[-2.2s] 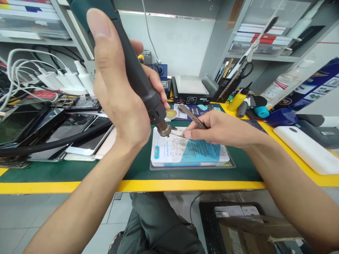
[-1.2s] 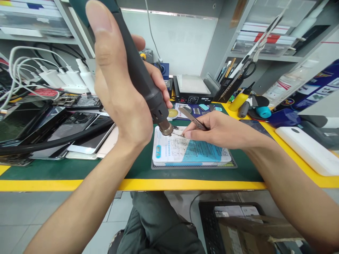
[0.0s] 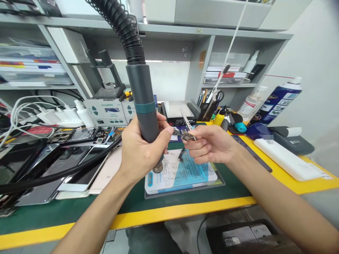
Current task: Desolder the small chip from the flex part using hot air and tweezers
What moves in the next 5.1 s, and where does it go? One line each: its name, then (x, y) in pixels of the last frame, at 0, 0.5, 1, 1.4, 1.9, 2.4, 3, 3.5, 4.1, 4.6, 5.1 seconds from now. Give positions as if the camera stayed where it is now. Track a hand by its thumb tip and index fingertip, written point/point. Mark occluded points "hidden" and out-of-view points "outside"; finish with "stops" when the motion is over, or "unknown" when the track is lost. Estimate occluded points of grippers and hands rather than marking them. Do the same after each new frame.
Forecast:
hot air gun handpiece: (147, 116) (144, 114) (143, 113) (140, 109) (139, 106) (120, 89) (125, 85) (114, 98) (98, 83) outside outside
metal tweezers: (190, 128) (191, 126) (195, 122) (196, 119) (197, 120) (197, 126) (182, 152) (182, 150) (185, 143) (187, 137) (188, 136)
small dark flex part with chip: (183, 135) (180, 131) (180, 130) (181, 128) (182, 130) (174, 145) (168, 154) (164, 150) (170, 153) (171, 147) (173, 145)
left hand: (177, 129)/(166, 123) (174, 126)/(166, 124) (173, 125)/(164, 122) (172, 125)/(163, 125) (173, 123)/(163, 126) (159, 113)/(150, 116) (160, 95)/(150, 95) (147, 99)/(143, 99) (131, 94)/(123, 91) (15, 16)/(34, 44) outside
right hand: (190, 134)/(194, 141) (188, 128)/(185, 141) (189, 124)/(187, 139) (191, 119)/(189, 139) (191, 121)/(189, 141) (180, 143)/(187, 152) (172, 159)/(172, 156) (172, 155)/(191, 159) (174, 152)/(181, 159) (177, 144)/(184, 153) (177, 141)/(188, 150)

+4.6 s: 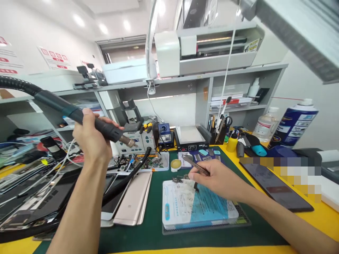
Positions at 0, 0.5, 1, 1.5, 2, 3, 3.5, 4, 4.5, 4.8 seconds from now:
hot air gun handpiece: (89, 121) (100, 76) (118, 84) (122, 93) stops
metal tweezers: (199, 167) (200, 167) (200, 166) (199, 166) (199, 165) (199, 165) (199, 157) (195, 157) (194, 158) (192, 161)
small dark flex part with chip: (185, 177) (187, 176) (186, 177) (187, 176) (186, 175) (186, 175) (189, 170) (186, 169) (185, 172) (185, 173)
silver flex cable with blue tab: hidden hidden hidden hidden hidden (168, 173) (179, 172) (169, 162) (170, 167) (171, 168)
left hand: (95, 106)/(99, 114) (110, 68)/(105, 68) (125, 83)/(118, 84) (135, 123)/(129, 121) (136, 163)/(135, 159) (168, 175)/(164, 171) (181, 168)/(174, 173) (167, 162)/(164, 164) (168, 163)/(167, 170) (167, 164)/(167, 171)
right hand: (190, 175)/(198, 184) (189, 172)/(201, 181) (189, 171)/(206, 179) (190, 171)/(203, 180) (190, 171)/(204, 179) (190, 173)/(201, 179) (189, 169)/(198, 173) (188, 164)/(193, 174) (186, 168)/(193, 175) (186, 169)/(194, 177)

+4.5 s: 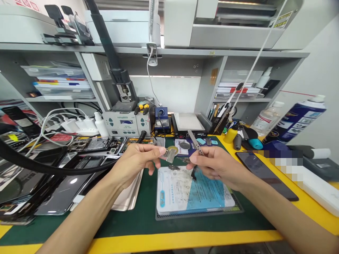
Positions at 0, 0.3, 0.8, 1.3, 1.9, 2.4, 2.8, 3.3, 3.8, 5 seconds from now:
metal tweezers: (198, 147) (195, 149) (200, 147) (201, 148) (200, 148) (199, 148) (195, 149) (203, 145) (202, 148) (205, 151)
small dark flex part with chip: (186, 160) (186, 162) (188, 151) (188, 151) (187, 151) (185, 159) (186, 159) (190, 153) (191, 154) (194, 151)
silver flex cable with blue tab: (170, 154) (171, 156) (170, 150) (176, 149) (173, 145) (174, 146) (176, 146) (175, 156) (177, 155) (179, 155)
left hand: (168, 149)/(166, 157) (166, 150)/(165, 158) (167, 147)/(165, 152) (171, 149)/(170, 154) (170, 145)/(168, 149) (169, 144)/(168, 149) (172, 147)/(171, 149) (174, 162)/(175, 152) (171, 162)/(174, 153) (167, 162)/(174, 155)
right hand: (188, 156)/(194, 164) (188, 157)/(194, 166) (192, 151)/(191, 164) (191, 151)/(189, 162) (190, 151)/(188, 164) (191, 152)/(189, 160) (189, 158)/(188, 160) (192, 154)/(191, 153) (193, 152)/(191, 152) (202, 154)/(196, 151)

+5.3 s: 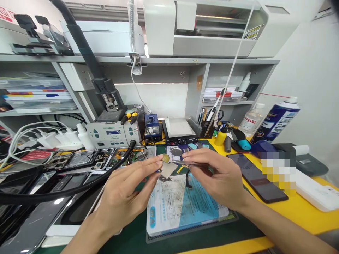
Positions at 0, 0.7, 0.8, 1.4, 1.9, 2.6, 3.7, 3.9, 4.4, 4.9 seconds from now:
metal tweezers: (196, 164) (187, 153) (187, 153) (186, 154) (187, 154) (187, 154) (195, 151) (195, 148) (191, 153) (190, 155)
small dark flex part with chip: (183, 166) (184, 160) (184, 159) (182, 160) (183, 159) (183, 159) (182, 158) (182, 158) (179, 167) (183, 172)
left hand: (156, 174)/(163, 168) (166, 175)/(166, 173) (166, 174)/(166, 173) (167, 174)/(166, 172) (166, 175)/(165, 173) (167, 176)/(166, 174) (165, 175)/(163, 169) (170, 173)/(167, 173) (166, 169)/(166, 173) (167, 172)/(166, 173)
right hand: (191, 164)/(185, 164) (182, 169)/(183, 168) (182, 169)/(183, 168) (181, 168)/(181, 167) (180, 166)/(181, 165) (180, 166)/(180, 165) (188, 159)/(185, 155) (187, 158)/(184, 155) (182, 162)/(183, 166) (180, 166)/(186, 171)

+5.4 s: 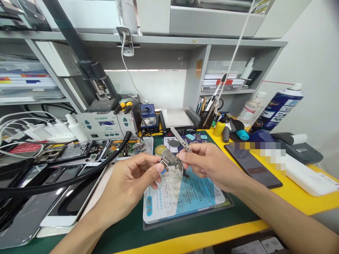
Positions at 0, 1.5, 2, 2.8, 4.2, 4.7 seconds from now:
metal tweezers: (185, 145) (188, 143) (193, 141) (197, 134) (218, 148) (216, 154)
small dark flex part with chip: (179, 164) (175, 151) (176, 153) (176, 152) (172, 149) (172, 149)
silver flex cable with blue tab: (167, 159) (162, 153) (162, 153) (162, 153) (159, 152) (159, 151)
left hand: (165, 165)/(164, 164) (162, 161)/(161, 161) (162, 161)/(161, 162) (162, 159)/(161, 161) (161, 158)/(157, 159) (162, 158)/(158, 160)
right hand: (176, 157)/(184, 163) (175, 160)/(181, 158) (179, 148)/(185, 155) (191, 134)/(183, 143) (191, 147)/(188, 144) (188, 152)/(185, 149)

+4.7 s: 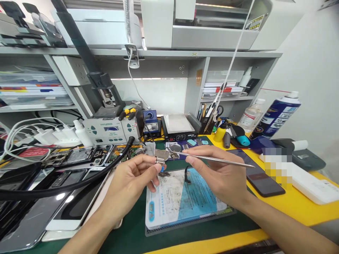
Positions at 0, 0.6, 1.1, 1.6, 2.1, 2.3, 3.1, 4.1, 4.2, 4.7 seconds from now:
metal tweezers: (216, 159) (217, 158) (195, 156) (195, 162) (194, 165) (191, 166) (200, 146) (208, 176) stops
small dark flex part with chip: (174, 155) (173, 155) (179, 164) (177, 169) (173, 174) (170, 174) (167, 169) stops
silver flex cable with blue tab: (162, 157) (161, 157) (170, 167) (169, 170) (162, 170) (158, 168) (153, 166) (154, 170) stops
left hand: (164, 163)/(161, 165) (164, 164)/(161, 167) (170, 177)/(165, 173) (172, 180)/(169, 174) (170, 174)/(170, 175) (169, 170)/(166, 176) (165, 165)/(164, 172) (166, 170)/(165, 177) stops
right hand: (189, 157)/(186, 155) (195, 156)/(191, 154) (178, 165)/(181, 166) (177, 168)/(181, 176) (175, 172)/(172, 174) (173, 177)/(174, 182) (189, 149)/(180, 161) (182, 177)/(180, 172) stops

